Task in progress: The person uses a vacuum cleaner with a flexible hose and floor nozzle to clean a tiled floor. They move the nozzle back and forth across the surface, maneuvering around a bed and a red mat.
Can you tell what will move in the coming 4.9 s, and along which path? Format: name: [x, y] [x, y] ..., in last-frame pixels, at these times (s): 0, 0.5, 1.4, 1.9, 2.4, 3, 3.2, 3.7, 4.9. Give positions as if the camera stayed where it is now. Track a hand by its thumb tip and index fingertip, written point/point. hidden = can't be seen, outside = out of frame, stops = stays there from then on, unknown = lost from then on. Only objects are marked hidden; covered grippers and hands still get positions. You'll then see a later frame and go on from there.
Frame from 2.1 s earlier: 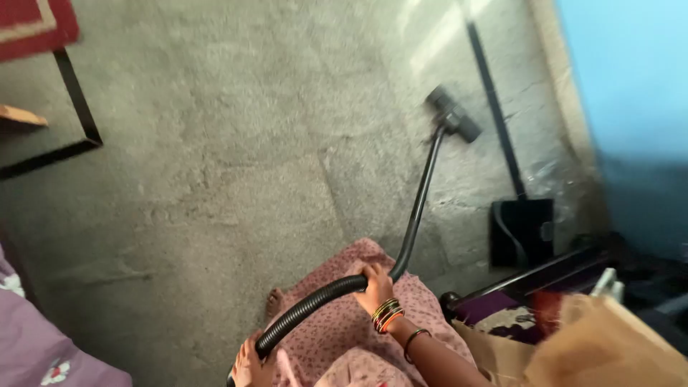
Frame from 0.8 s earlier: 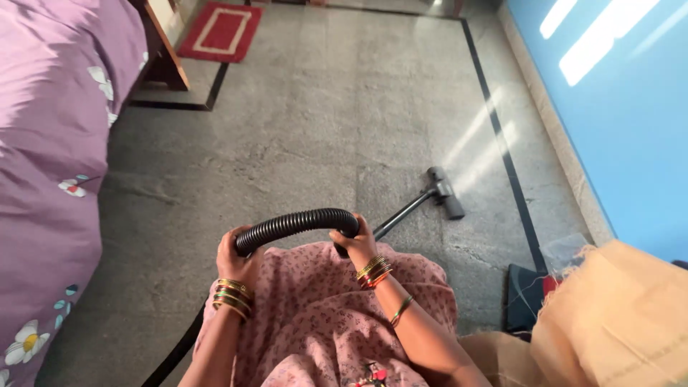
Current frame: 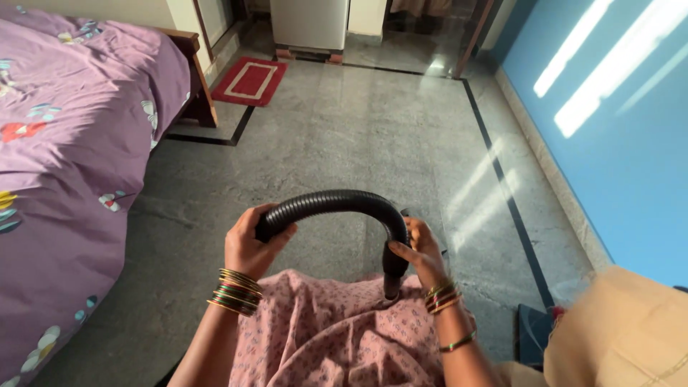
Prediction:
black vacuum cleaner hose with wand and floor nozzle: [371, 204] [381, 194] [354, 241] [362, 248] [346, 206] [393, 277] [434, 288] [432, 329] outside
left hand: [292, 227]/[274, 206] [313, 219]/[301, 205] [292, 272]/[277, 270] [292, 279]/[275, 266] [282, 266]/[273, 261] [290, 286]/[282, 270] [308, 297]/[301, 277] [299, 296]/[284, 287] [291, 328]/[279, 316]
right hand: [390, 243]/[397, 222] [400, 220]/[410, 214] [365, 249]/[370, 240] [358, 257]/[377, 234] [332, 213]/[358, 186] [424, 250]/[427, 259] [484, 243]/[485, 248] [469, 249]/[469, 256] [451, 278]/[452, 278]

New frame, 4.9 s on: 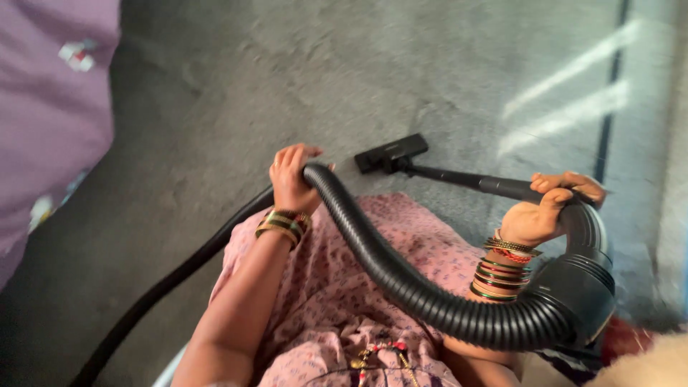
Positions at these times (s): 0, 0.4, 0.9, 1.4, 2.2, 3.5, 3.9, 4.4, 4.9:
black vacuum cleaner hose with wand and floor nozzle: [505, 325] [421, 237] [401, 188] [416, 188] [272, 207] [347, 86] [259, 165] [351, 68] [348, 129]
left hand: [330, 169]/[317, 153] [292, 156]/[273, 149] [284, 136]/[264, 136] [323, 164]/[308, 164] [292, 134]/[281, 140] [326, 147]/[324, 149] [335, 155]/[322, 155] [343, 155]/[333, 149] [349, 155]/[340, 151]
right hand: [566, 188]/[562, 181] [471, 149]/[476, 154] [441, 148]/[451, 150] [427, 150]/[443, 139] [329, 259]/[329, 233] [394, 179]/[403, 164] [334, 262]/[335, 235] [388, 190]/[398, 170] [368, 214]/[377, 209]

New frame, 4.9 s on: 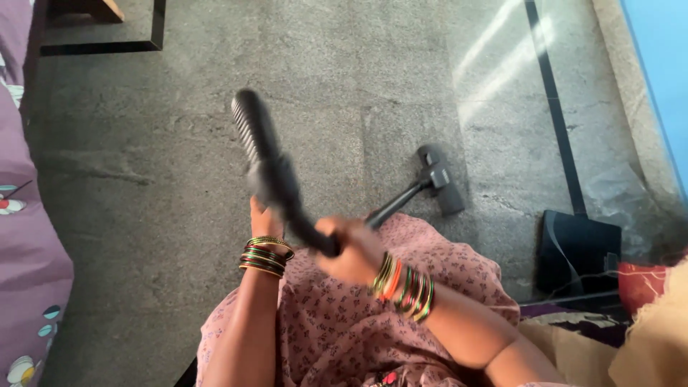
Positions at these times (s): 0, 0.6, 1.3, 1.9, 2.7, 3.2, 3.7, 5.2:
black vacuum cleaner hose with wand and floor nozzle: [269, 172] [307, 86] [253, 201] [367, 132] [403, 173] [308, 125] [444, 200] [305, 179]
left hand: [286, 189]/[277, 188] [283, 199]/[268, 196] [233, 192]/[250, 189] [252, 184]/[285, 191] [305, 246]/[317, 220] [220, 213]/[251, 210] [352, 283]/[352, 244] [260, 203]/[233, 200]
right hand: [314, 251]/[320, 244] [371, 174]/[381, 166] [330, 240]/[338, 226] [347, 167]/[353, 166] [435, 135]/[433, 137] [307, 191]/[310, 196] [451, 129]/[463, 120] [299, 223]/[310, 214]

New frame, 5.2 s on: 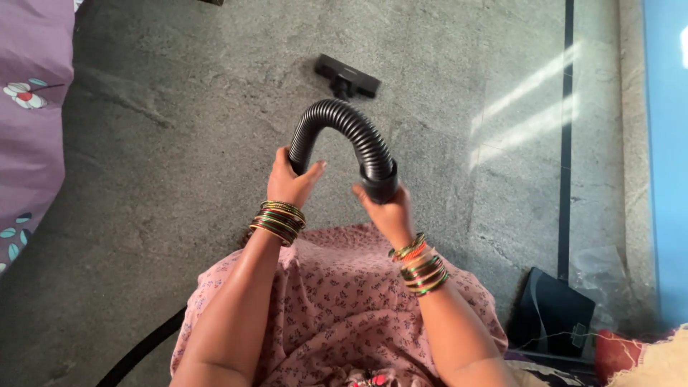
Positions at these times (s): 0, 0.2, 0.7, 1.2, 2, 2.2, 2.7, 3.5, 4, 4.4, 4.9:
black vacuum cleaner hose with wand and floor nozzle: [372, 156] [339, 210] [422, 133] [354, 201] [471, 169] [381, 193] [497, 156] [391, 166] [401, 159] [430, 147] [580, 201]
left hand: [323, 163]/[295, 152] [321, 169]/[304, 154] [333, 180]/[308, 149] [317, 163]/[299, 138] [360, 214]/[351, 186] [332, 193]/[322, 172] [340, 214]/[325, 197] [292, 158]/[275, 150] [312, 166]/[292, 163] [308, 156]/[288, 149] [367, 190]/[365, 171]
right hand: [354, 192]/[364, 189] [322, 268]/[323, 248] [408, 174]/[421, 168] [336, 250]/[351, 224] [474, 191]/[499, 184] [381, 235]/[398, 211] [483, 191]/[518, 185] [385, 210]/[403, 188] [386, 193]/[408, 182] [415, 196]/[436, 174] [587, 197]/[608, 200]

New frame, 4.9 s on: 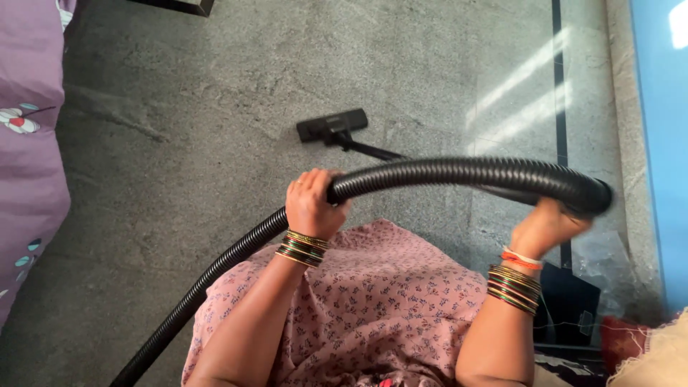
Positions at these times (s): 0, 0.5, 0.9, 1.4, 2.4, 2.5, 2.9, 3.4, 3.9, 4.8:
black vacuum cleaner hose with wand and floor nozzle: [543, 181] [441, 133] [465, 145] [332, 150] [366, 163] [372, 163] [483, 200] [388, 157] [351, 219] [431, 169]
left hand: [343, 194]/[337, 176] [285, 168]/[263, 157] [311, 201]/[299, 187] [233, 175]/[211, 172] [279, 181]/[260, 179] [280, 181]/[260, 177] [293, 190]/[275, 173] [299, 182]/[275, 171] [304, 181]/[286, 161] [311, 209]/[296, 178]
right hand: [553, 177]/[572, 178] [432, 160]/[440, 156] [485, 146]/[505, 138] [323, 211]/[324, 197] [332, 213]/[334, 202] [341, 204]/[347, 194] [460, 231]/[465, 228] [355, 211]/[361, 205] [301, 317]/[313, 289] [406, 202]/[432, 193]

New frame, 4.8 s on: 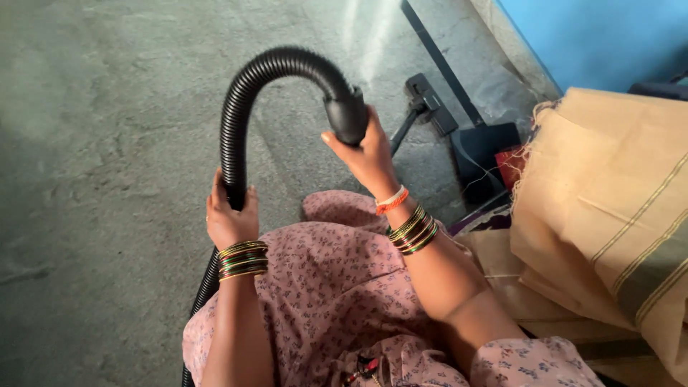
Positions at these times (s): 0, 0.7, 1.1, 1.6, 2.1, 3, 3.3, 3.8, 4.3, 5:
black vacuum cleaner hose with wand and floor nozzle: [335, 86] [385, 75] [264, 109] [241, 26] [107, 104] [132, 385] [129, 242] [137, 261] [201, 67] [161, 247]
left hand: [253, 189]/[219, 167] [279, 179]/[250, 161] [198, 165]/[179, 167] [204, 184]/[176, 178] [90, 237]/[66, 249] [86, 227]/[63, 226] [129, 219]/[116, 213] [124, 187]/[111, 189] [143, 157]/[118, 165] [116, 212]/[91, 212]
right hand: [326, 131]/[347, 109] [386, 117]/[404, 95] [267, 159]/[275, 131] [247, 73]/[264, 58] [144, 138]/[150, 107] outside [132, 292]/[86, 246] [132, 295]/[125, 254] [204, 99]/[220, 65] [161, 240]/[126, 216]

